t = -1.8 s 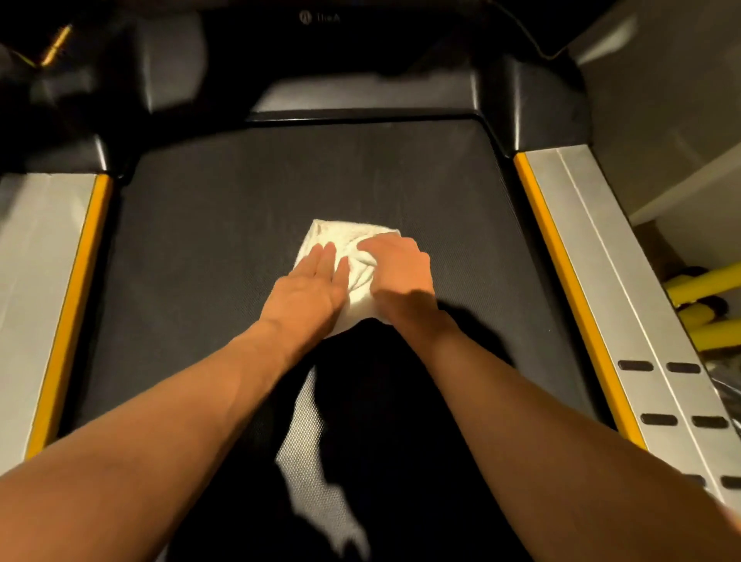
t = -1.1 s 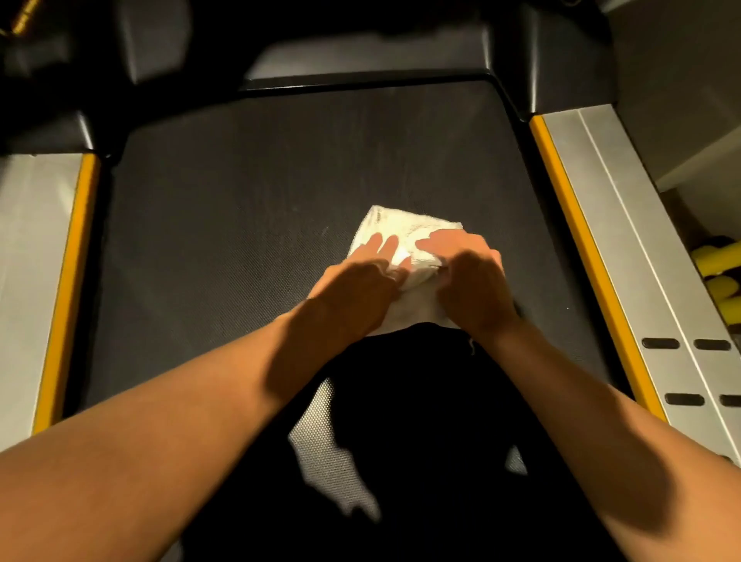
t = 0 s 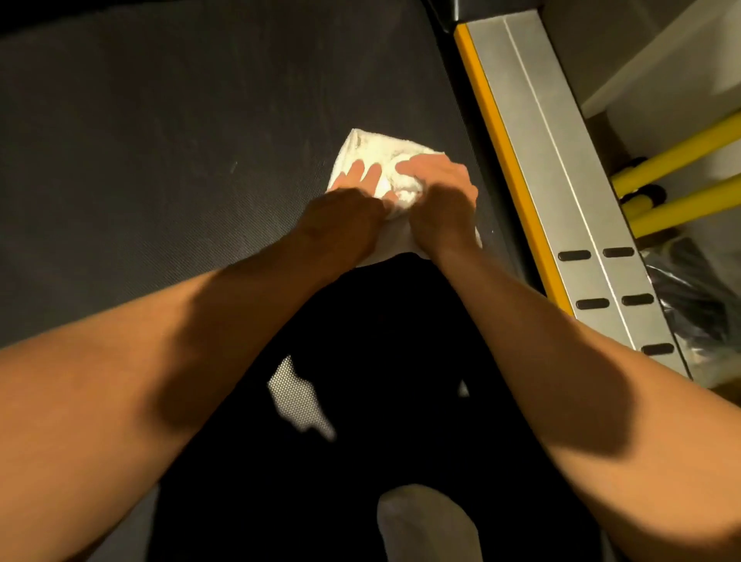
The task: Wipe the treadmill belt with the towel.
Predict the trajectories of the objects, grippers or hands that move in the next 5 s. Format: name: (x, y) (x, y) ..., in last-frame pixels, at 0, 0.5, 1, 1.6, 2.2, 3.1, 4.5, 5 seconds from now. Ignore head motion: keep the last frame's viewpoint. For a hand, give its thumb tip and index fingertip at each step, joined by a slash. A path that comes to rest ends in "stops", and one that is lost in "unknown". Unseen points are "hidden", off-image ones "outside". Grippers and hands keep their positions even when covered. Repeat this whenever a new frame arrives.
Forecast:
white towel: (396, 197) (445, 215) (449, 242) (343, 265) (282, 281) (172, 310) (93, 409) (121, 425)
left hand: (384, 208)/(386, 189) (450, 250)/(447, 211) (447, 272)/(444, 241) (347, 292)/(339, 283) (276, 274)/(279, 251) (148, 331)/(152, 307) (65, 429)/(65, 409) (84, 449)/(91, 405)
right hand: (391, 180)/(399, 166) (464, 188)/(454, 177) (466, 240)/(451, 218) (361, 254)/(352, 235) (291, 244)/(276, 236) (200, 284)/(173, 267) (130, 376)/(83, 371) (171, 375)/(124, 369)

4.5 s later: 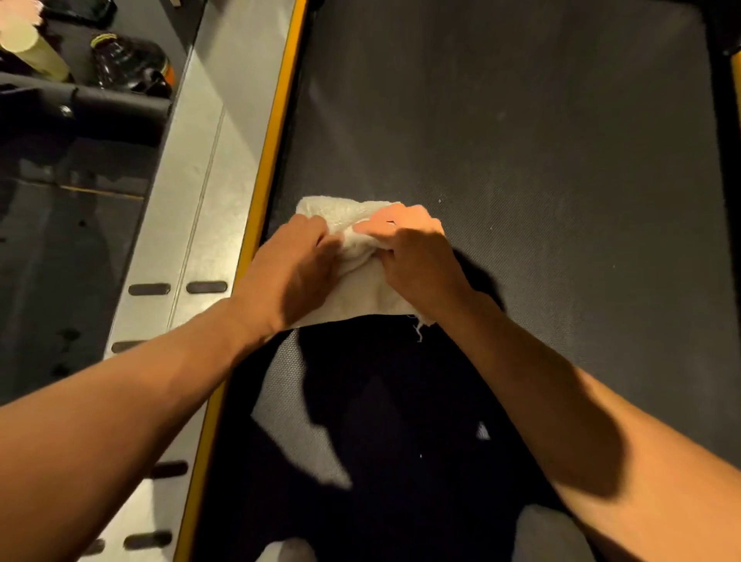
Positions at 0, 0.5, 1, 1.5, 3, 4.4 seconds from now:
white towel: (351, 261) (370, 280) (410, 286) (458, 300) (592, 330) (663, 360)
left hand: (341, 264)/(328, 254) (364, 279)/(357, 255) (401, 273)/(396, 257) (426, 284)/(438, 274) (550, 309)/(555, 309) (654, 329)/(667, 312)
right hand: (381, 248)/(356, 230) (409, 261)/(381, 241) (448, 266)/(413, 248) (487, 276)/(465, 255) (619, 320)/(602, 301) (680, 351)/(681, 338)

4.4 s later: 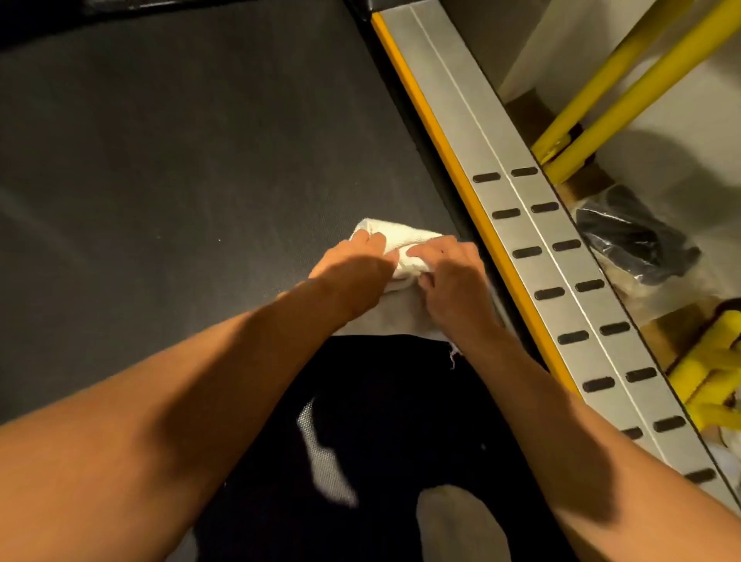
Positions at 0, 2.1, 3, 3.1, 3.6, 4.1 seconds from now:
white towel: (405, 282) (222, 366) (87, 482) (64, 496) (108, 530) (186, 479)
left hand: (378, 261)/(391, 241) (179, 374)/(182, 358) (46, 501)/(63, 459) (26, 521)/(37, 493) (84, 537)/(75, 521) (180, 489)/(171, 467)
right hand: (412, 268)/(416, 256) (237, 345)/(203, 327) (109, 443)/(72, 425) (70, 469)/(50, 443) (131, 490)/(108, 486) (223, 465)/(191, 453)

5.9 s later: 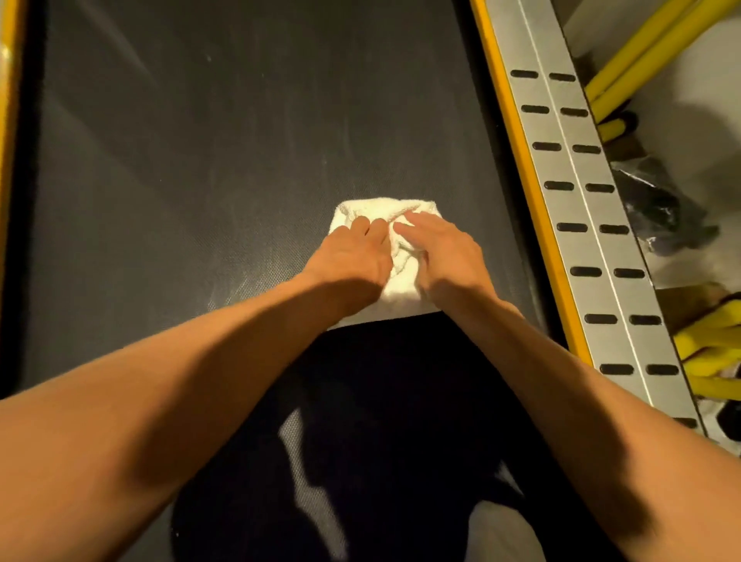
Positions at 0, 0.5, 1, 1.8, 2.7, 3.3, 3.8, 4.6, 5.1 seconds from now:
white towel: (396, 261) (462, 280) (430, 319) (264, 347) (140, 404) (111, 432) (113, 438) (179, 490) (264, 480)
left hand: (381, 250)/(387, 233) (440, 267)/(439, 257) (406, 301)/(412, 281) (229, 344)/(232, 333) (125, 408)/(129, 370) (85, 443)/(78, 439) (61, 449)/(66, 422) (150, 507)/(162, 455) (230, 503)/(239, 446)
right hand: (429, 250)/(409, 224) (474, 261)/(467, 238) (453, 300)/(439, 277) (304, 327)/(274, 301) (189, 375)/(150, 351) (159, 379)/(122, 371) (162, 401)/(117, 386) (244, 447)/(188, 436) (311, 441)/(267, 422)

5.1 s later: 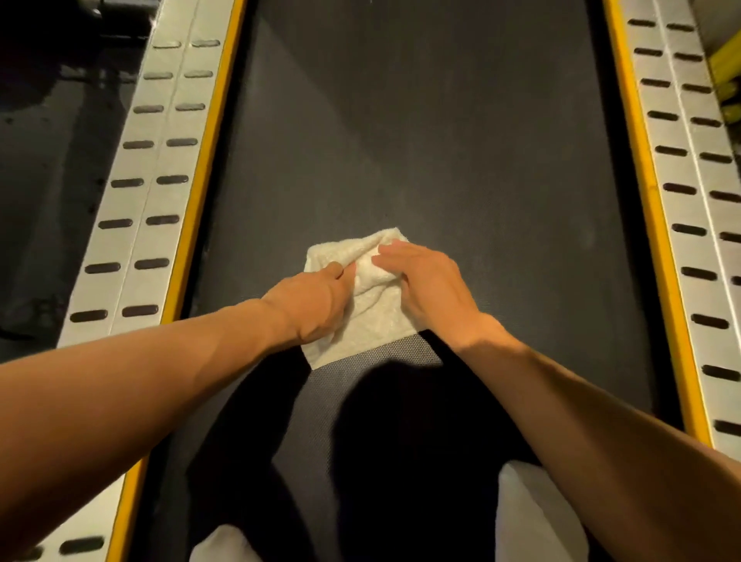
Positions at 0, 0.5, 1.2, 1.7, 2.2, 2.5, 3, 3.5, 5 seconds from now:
white towel: (367, 297) (408, 275) (497, 295) (507, 295) (571, 290) (525, 317) (372, 329) (306, 359) (353, 397)
left hand: (345, 297)/(353, 268) (387, 264)/(390, 247) (483, 278)/(486, 262) (484, 281)/(488, 273) (556, 269)/(556, 257) (501, 294)/(505, 279) (363, 319)/(368, 306) (286, 355)/(288, 350) (324, 391)/(338, 366)
right hand: (407, 279)/(376, 257) (448, 267)/(419, 250) (549, 302)/(520, 275) (560, 295)/(541, 275) (599, 287)/(594, 261) (552, 323)/(542, 291) (407, 326)/(389, 301) (333, 342)/(318, 334) (389, 389)/(367, 370)

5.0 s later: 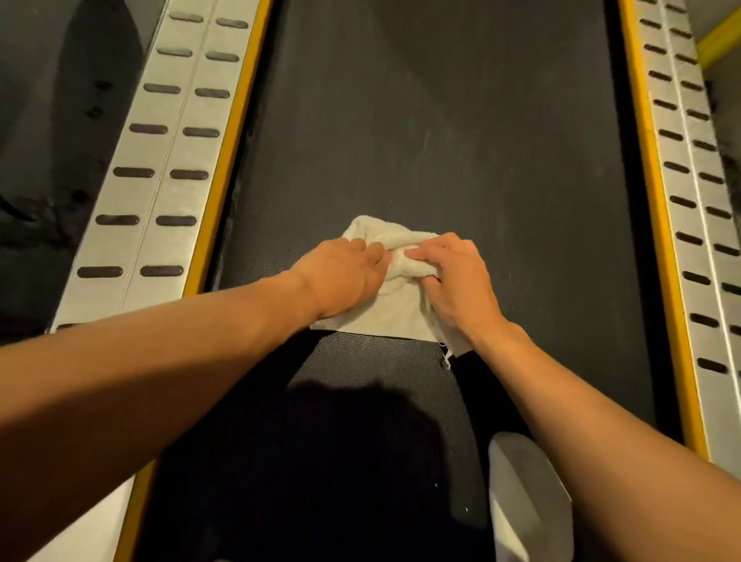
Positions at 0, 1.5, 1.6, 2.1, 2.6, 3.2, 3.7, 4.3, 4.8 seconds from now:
white towel: (395, 282) (488, 280) (494, 292) (522, 317) (573, 340) (591, 374) (515, 357) (422, 345) (360, 332)
left hand: (370, 271)/(381, 254) (474, 272)/(484, 240) (476, 292)/(488, 254) (513, 317)/(519, 280) (553, 338)/(579, 297) (583, 360)/(593, 333) (494, 340)/(514, 312) (416, 332)/(411, 309) (350, 320)/(347, 302)
right hand: (428, 275)/(410, 257) (520, 283)/(500, 262) (526, 301)/(508, 275) (564, 328)/(547, 299) (604, 355)/(594, 321) (604, 376)/(607, 347) (539, 370)/(530, 334) (445, 359)/(440, 325) (389, 336)/(372, 306)

